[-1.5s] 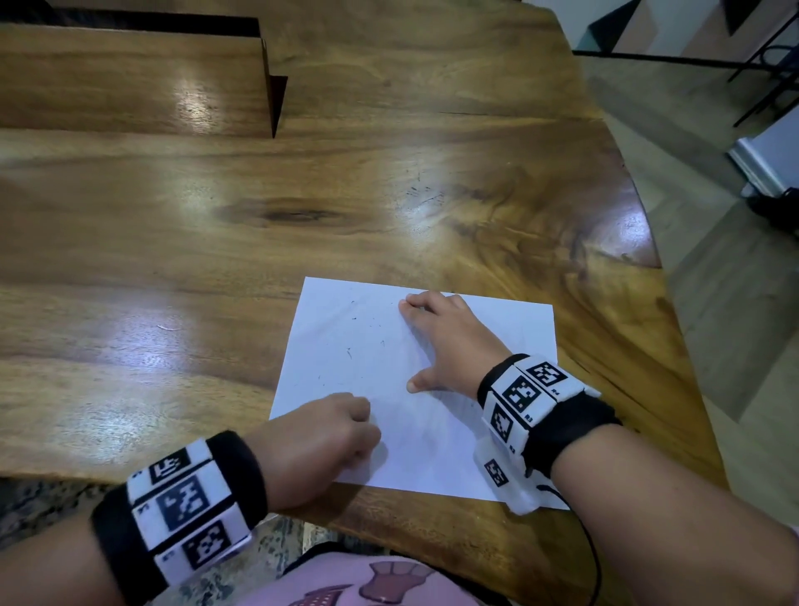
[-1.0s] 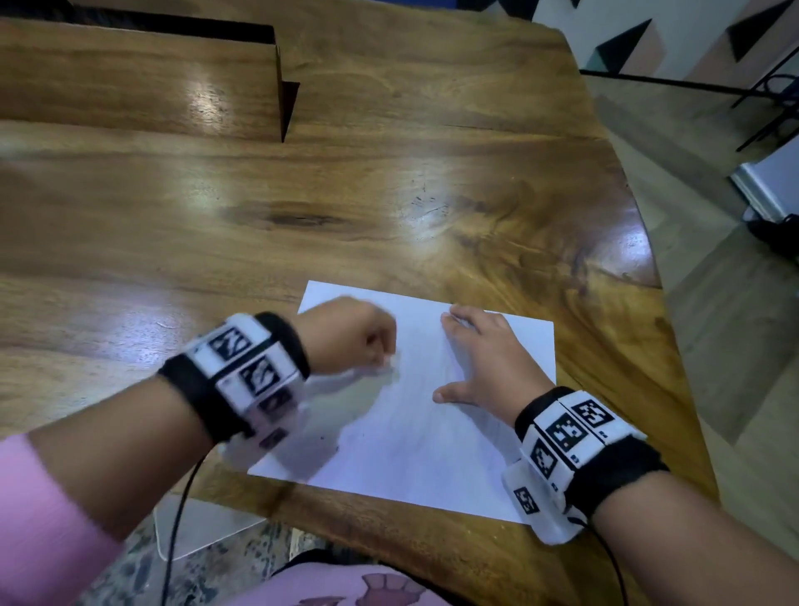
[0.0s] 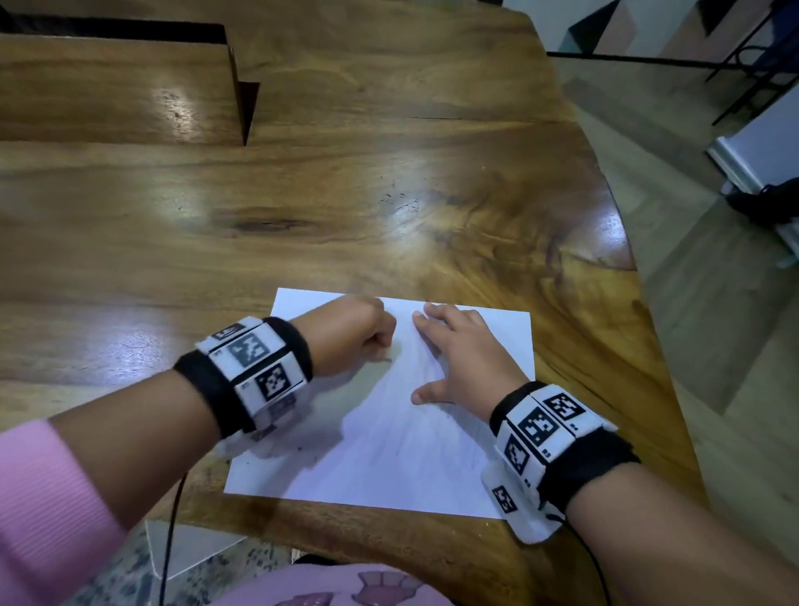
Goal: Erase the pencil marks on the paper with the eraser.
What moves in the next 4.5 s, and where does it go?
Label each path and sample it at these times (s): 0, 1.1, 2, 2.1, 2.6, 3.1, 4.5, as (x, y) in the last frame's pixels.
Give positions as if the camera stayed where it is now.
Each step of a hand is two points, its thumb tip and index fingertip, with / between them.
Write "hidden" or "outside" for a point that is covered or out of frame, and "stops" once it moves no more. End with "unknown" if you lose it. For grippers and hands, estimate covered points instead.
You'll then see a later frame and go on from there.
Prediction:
small white eraser: (385, 354) (375, 394) (360, 347) (376, 338) (375, 339) (378, 330) (347, 399)
white sheet of paper: (391, 397) (391, 418) (384, 403) stops
left hand: (380, 345)/(380, 345) (361, 390)/(351, 395) (347, 337)/(350, 337) (363, 332)/(361, 333) (375, 336)/(373, 334) (385, 330)/(375, 332) (356, 391)/(343, 396)
right hand: (405, 396)/(409, 304) (403, 404)/(400, 313) (400, 396)/(402, 308) (400, 398)/(401, 309) (398, 398)/(400, 309) (394, 400)/(396, 310) (395, 412)/(402, 309)

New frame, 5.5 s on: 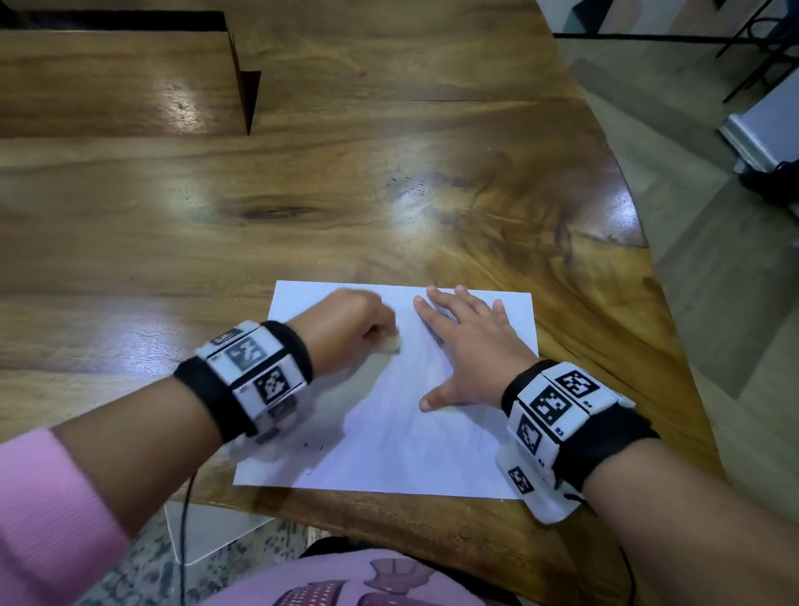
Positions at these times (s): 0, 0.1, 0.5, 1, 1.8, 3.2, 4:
small white eraser: (390, 344) (396, 332) (389, 354) (384, 375) (384, 391) (388, 429) (415, 360)
left hand: (386, 334)/(391, 335) (396, 321)/(398, 321) (397, 347)/(383, 352) (392, 369)/(374, 376) (383, 382)/(366, 395) (396, 425)/(380, 434) (417, 353)/(402, 354)
right hand: (413, 402)/(416, 291) (414, 403)/(415, 289) (413, 402)/(416, 291) (414, 403)/(417, 291) (413, 403)/(416, 291) (428, 408)/(423, 290) (428, 410)/(432, 284)

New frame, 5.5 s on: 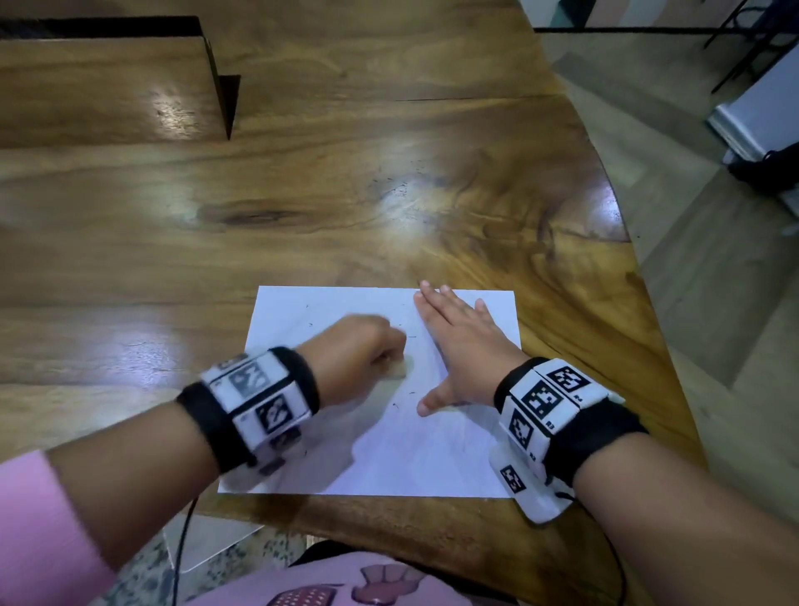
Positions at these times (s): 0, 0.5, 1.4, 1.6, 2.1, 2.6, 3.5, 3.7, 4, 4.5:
small white eraser: (395, 369) (398, 392) (384, 387) (397, 309) (396, 309) (387, 366) (410, 398) (414, 405) (414, 389) (413, 364)
left hand: (396, 361)/(387, 371) (398, 383)/(391, 393) (390, 385)/(380, 388) (399, 307)/(393, 303) (392, 302)/(391, 304) (395, 360)/(377, 373) (395, 462)/(380, 471) (409, 397)/(411, 405) (394, 429)/(384, 439) (417, 360)/(406, 359)
right hand: (411, 411)/(416, 287) (412, 410)/(417, 287) (413, 408)/(420, 294) (416, 411)/(419, 292) (417, 411)/(415, 295) (418, 411)/(416, 294) (439, 409)/(422, 299) (439, 410)/(426, 297) (438, 410)/(437, 297) (442, 403)/(445, 300)

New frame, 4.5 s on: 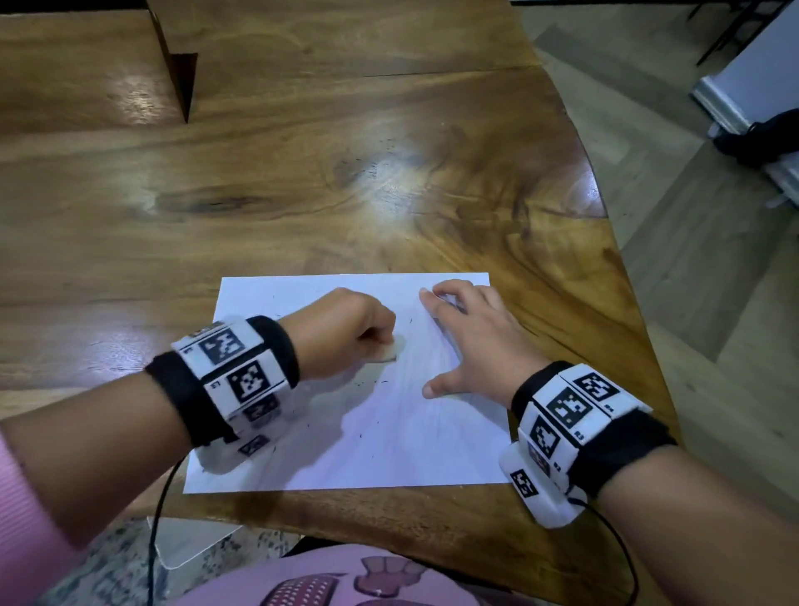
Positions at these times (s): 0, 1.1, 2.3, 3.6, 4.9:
small white eraser: (385, 352) (385, 332) (412, 328) (405, 401) (426, 332)
left hand: (388, 348)/(376, 347) (383, 326)/(378, 330) (406, 321)/(404, 324) (395, 394)/(390, 403) (420, 328)/(420, 331)
right hand: (415, 391)/(417, 285) (414, 391)/(418, 282) (423, 408)/(427, 282) (427, 409)/(427, 280) (443, 402)/(441, 282)

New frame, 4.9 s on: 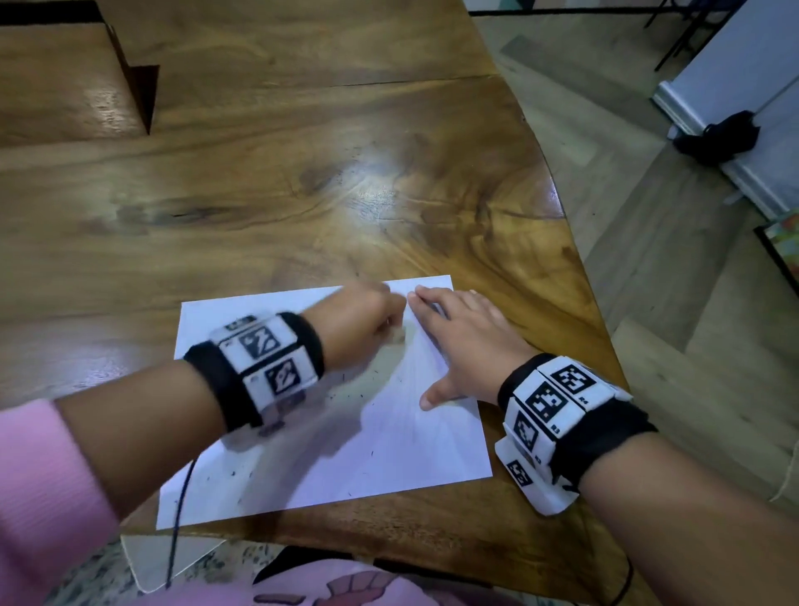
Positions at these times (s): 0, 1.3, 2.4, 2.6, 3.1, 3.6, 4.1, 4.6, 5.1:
small white eraser: (393, 335) hidden (404, 326) (412, 379) (418, 404) (401, 323) (414, 307) (416, 303) (422, 299)
left hand: (387, 331)/(388, 334) (390, 410)/(378, 418) (400, 317)/(403, 318) (403, 367)/(402, 375) (410, 389)/(405, 398) (412, 317)/(408, 304) (412, 301)/(411, 300) (418, 300)/(415, 301) (415, 292)/(421, 295)
right hand: (411, 402)/(407, 285) (415, 402)/(409, 286) (425, 417)/(422, 287) (433, 428)/(424, 288) (437, 429)/(423, 291) (446, 425)/(433, 291) stops

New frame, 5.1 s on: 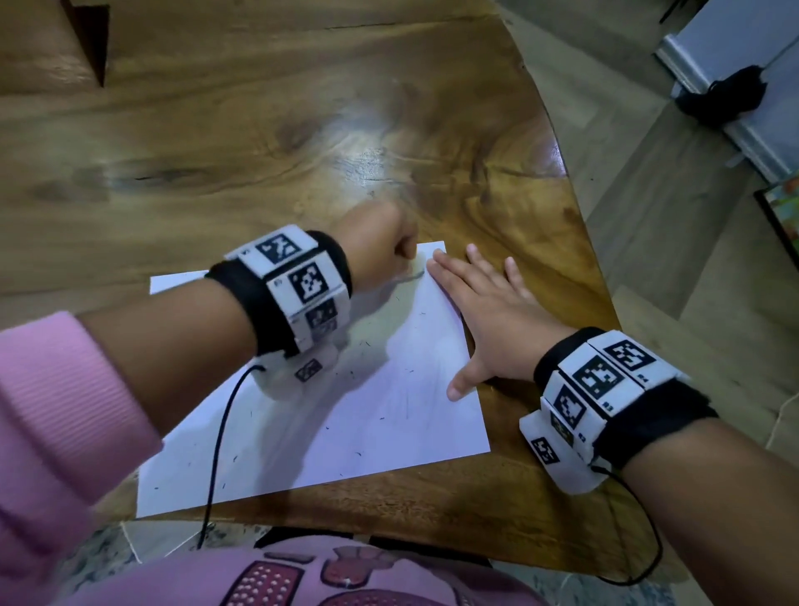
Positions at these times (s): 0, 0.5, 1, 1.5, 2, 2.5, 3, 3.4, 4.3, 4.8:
small white eraser: (413, 266) (423, 323) (425, 266) (429, 308) (408, 299) (387, 290) (392, 353) (396, 410) (381, 405) (411, 378)
left hand: (405, 259)/(412, 262) (419, 303)/(423, 306) (420, 257)/(422, 260) (431, 297)/(429, 298) (430, 377)/(425, 385) (396, 286)/(388, 283) (398, 376)/(390, 385) (390, 400)/(385, 411) (375, 402)/(369, 411) (405, 366)/(406, 375)

